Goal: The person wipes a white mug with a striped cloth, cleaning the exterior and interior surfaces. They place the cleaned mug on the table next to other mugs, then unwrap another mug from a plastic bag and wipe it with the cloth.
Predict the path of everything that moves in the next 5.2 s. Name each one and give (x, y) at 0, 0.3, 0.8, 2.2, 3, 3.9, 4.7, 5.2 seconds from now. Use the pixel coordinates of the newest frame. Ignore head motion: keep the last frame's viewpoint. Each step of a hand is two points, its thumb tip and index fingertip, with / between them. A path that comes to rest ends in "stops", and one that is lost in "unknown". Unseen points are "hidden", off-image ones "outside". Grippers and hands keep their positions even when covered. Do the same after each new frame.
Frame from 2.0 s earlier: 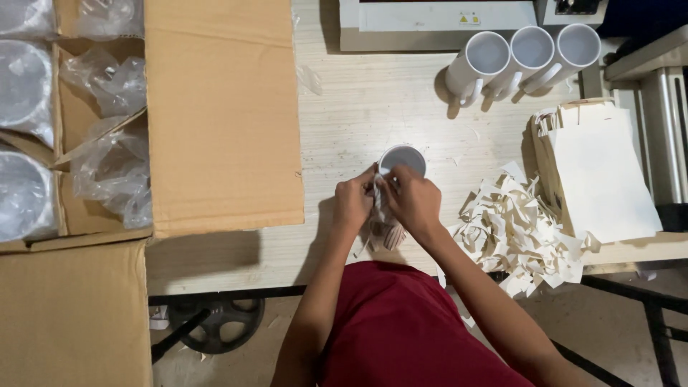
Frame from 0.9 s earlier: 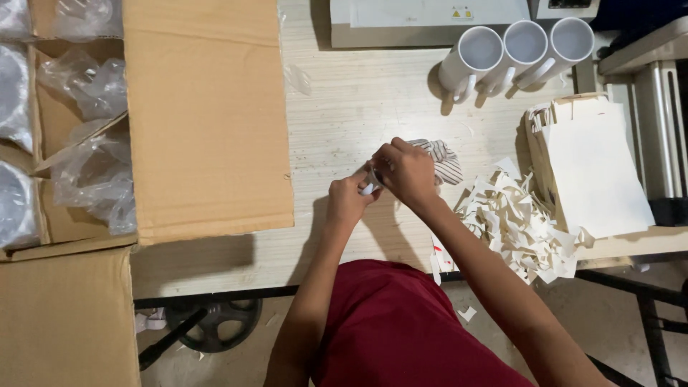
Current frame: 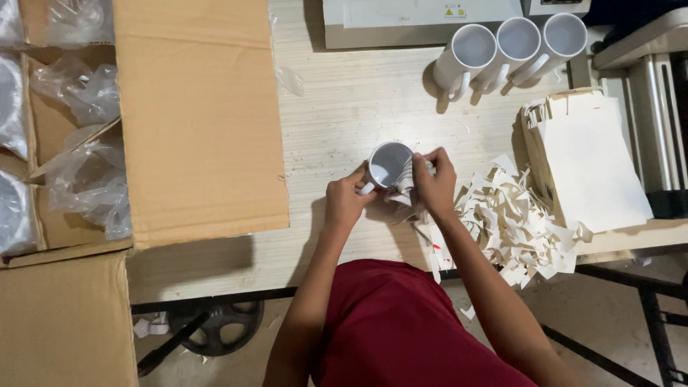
white ceramic mug: (389, 169) (389, 171) (390, 167) (417, 172) (419, 170) (425, 168) (385, 168) (386, 167)
striped cloth: (409, 193) (399, 208) (384, 210) (441, 199) (458, 212) (435, 200) (403, 189) (379, 202)
left hand: (374, 194)/(364, 169) (376, 193)/(364, 161) (374, 192)/(364, 165) (390, 196)/(416, 173) (395, 190)/(420, 166) (415, 187)/(439, 176) (369, 147)/(357, 146) (366, 141)/(361, 148)
right hand: (417, 156)/(423, 164) (427, 177)/(423, 178) (413, 194)/(408, 184) (422, 228)/(421, 192) (475, 207)/(485, 195) (429, 220)/(429, 197) (394, 207)/(406, 183) (398, 189)/(384, 206)

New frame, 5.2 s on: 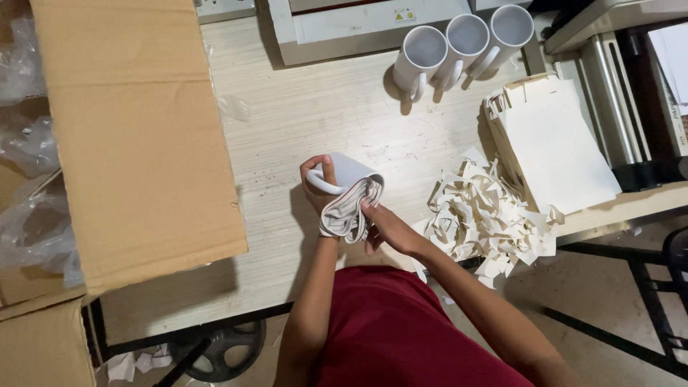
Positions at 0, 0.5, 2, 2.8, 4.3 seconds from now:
white ceramic mug: (350, 178) (351, 185) (341, 172) (337, 175) (369, 187)
striped cloth: (349, 213) (365, 224) (362, 214) (361, 186) (402, 165)
left hand: (326, 156)/(324, 162) (336, 157)/(334, 166) (297, 142)/(315, 153) (296, 156)/(306, 157) (319, 150)/(347, 152)
right hand: (364, 199)/(356, 216) (358, 208)/(360, 208) (351, 200)/(356, 196) (358, 196)/(353, 179) (404, 166)/(376, 167)

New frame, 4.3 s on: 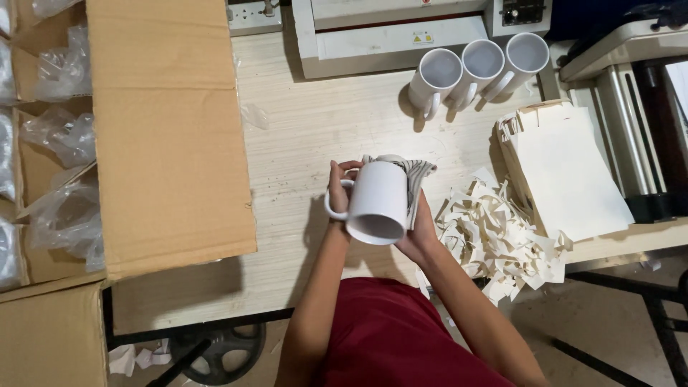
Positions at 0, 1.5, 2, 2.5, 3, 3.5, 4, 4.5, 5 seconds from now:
white ceramic mug: (378, 201) (373, 167) (366, 194) (372, 215) (382, 191) (371, 184) (385, 187) (373, 194) (352, 182)
striped cloth: (412, 182) (400, 157) (398, 185) (394, 173) (390, 171) (389, 165) (423, 167) (399, 168) (409, 207)
left hand: (333, 162)/(359, 166) (352, 170)/(360, 165) (323, 170)/(349, 167) (360, 180)/(355, 190) (377, 224)/(346, 160) (388, 214)/(359, 164) (365, 211)/(372, 170) (352, 183)/(364, 180) (315, 181)/(329, 156)
right hand: (414, 182)/(386, 182) (378, 197)/(386, 170) (404, 182)/(387, 180) (406, 175)/(394, 173) (399, 184)/(393, 157) (401, 185)/(389, 156) (423, 169)/(408, 171) (407, 179)/(402, 163) (408, 204)/(405, 202)

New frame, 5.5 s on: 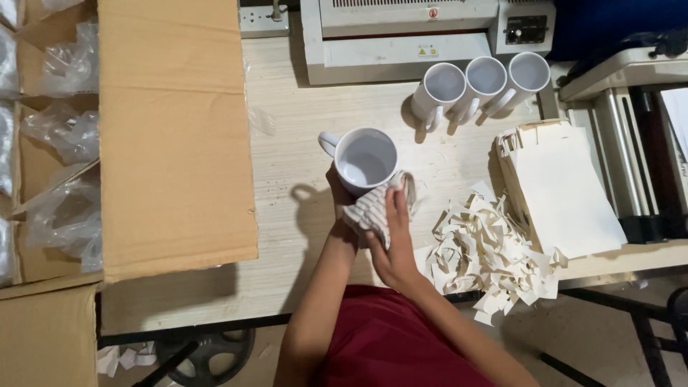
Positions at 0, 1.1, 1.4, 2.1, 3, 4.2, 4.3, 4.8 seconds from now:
white ceramic mug: (364, 163) (381, 168) (363, 170) (367, 180) (378, 186) (399, 189) (404, 194) (383, 210)
striped cloth: (377, 210) (399, 207) (391, 200) (396, 202) (417, 196) (433, 193) (440, 180) (408, 193)
left hand: (332, 165)/(368, 160) (342, 166)/(369, 159) (338, 169)/(363, 162) (349, 179)/(381, 175) (353, 183)/(388, 182) (364, 185)/(386, 183) (369, 187)/(391, 192) (359, 179)/(377, 181)
right hand: (370, 233)/(390, 190) (385, 225)/(416, 187) (385, 217)/(385, 188) (404, 210)/(400, 185) (419, 196)/(430, 193) (431, 182)/(437, 162) (438, 174)/(433, 160) (406, 217)/(397, 190)

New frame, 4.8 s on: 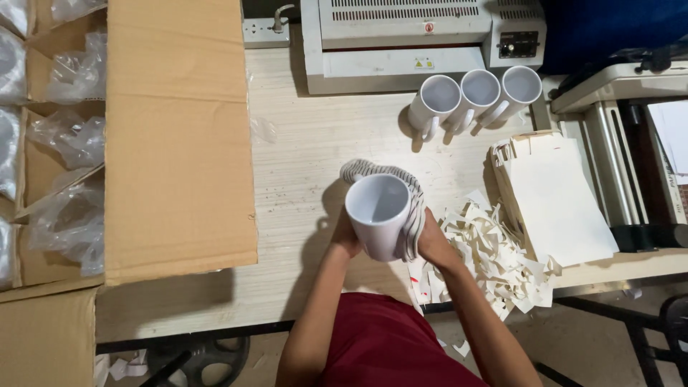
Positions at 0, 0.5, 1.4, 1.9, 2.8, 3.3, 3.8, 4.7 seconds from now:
white ceramic mug: (380, 216) (404, 230) (379, 226) (381, 214) (408, 203) (385, 225) (409, 231) (376, 194)
striped cloth: (404, 199) (411, 199) (420, 215) (411, 215) (393, 252) (421, 202) (401, 283) (442, 209)
left hand: (355, 186)/(373, 187) (362, 192)/(370, 197) (334, 187)/(349, 199) (351, 192)/(357, 196) (387, 216)/(363, 169) (361, 224)/(371, 177) (404, 258)/(408, 196) (357, 202)/(342, 175)
right hand: (402, 222)/(393, 196) (420, 210)/(393, 206) (413, 220)/(407, 214) (412, 219)/(402, 217) (405, 216)/(405, 202) (404, 215)/(424, 190) (403, 225)/(397, 219) (382, 247)/(394, 222)

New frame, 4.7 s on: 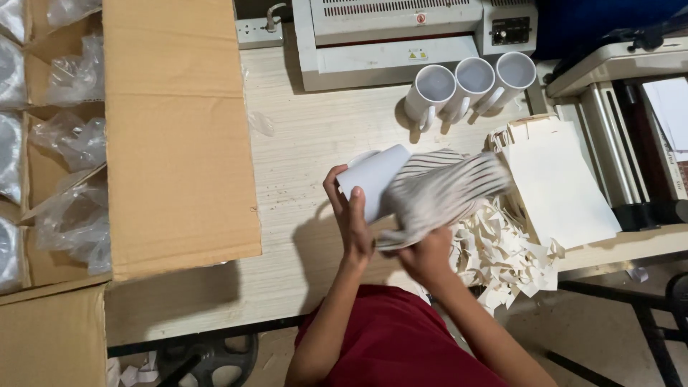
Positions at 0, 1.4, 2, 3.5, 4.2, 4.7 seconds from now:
white ceramic mug: (376, 183) (399, 183) (389, 201) (360, 200) (367, 208) (367, 208)
striped cloth: (441, 196) (436, 193) (428, 172) (452, 216) (402, 204) (402, 201)
left hand: (358, 191)/(342, 167) (375, 207)/(356, 176) (408, 231)/(380, 180) (384, 218)/(348, 188) (380, 223)/(348, 190) (381, 225)/(348, 193)
right hand: (384, 236)/(395, 212) (453, 192)/(424, 164) (428, 175)/(419, 183) (464, 219)/(463, 216) (405, 212)/(394, 221) (399, 212)/(393, 222)

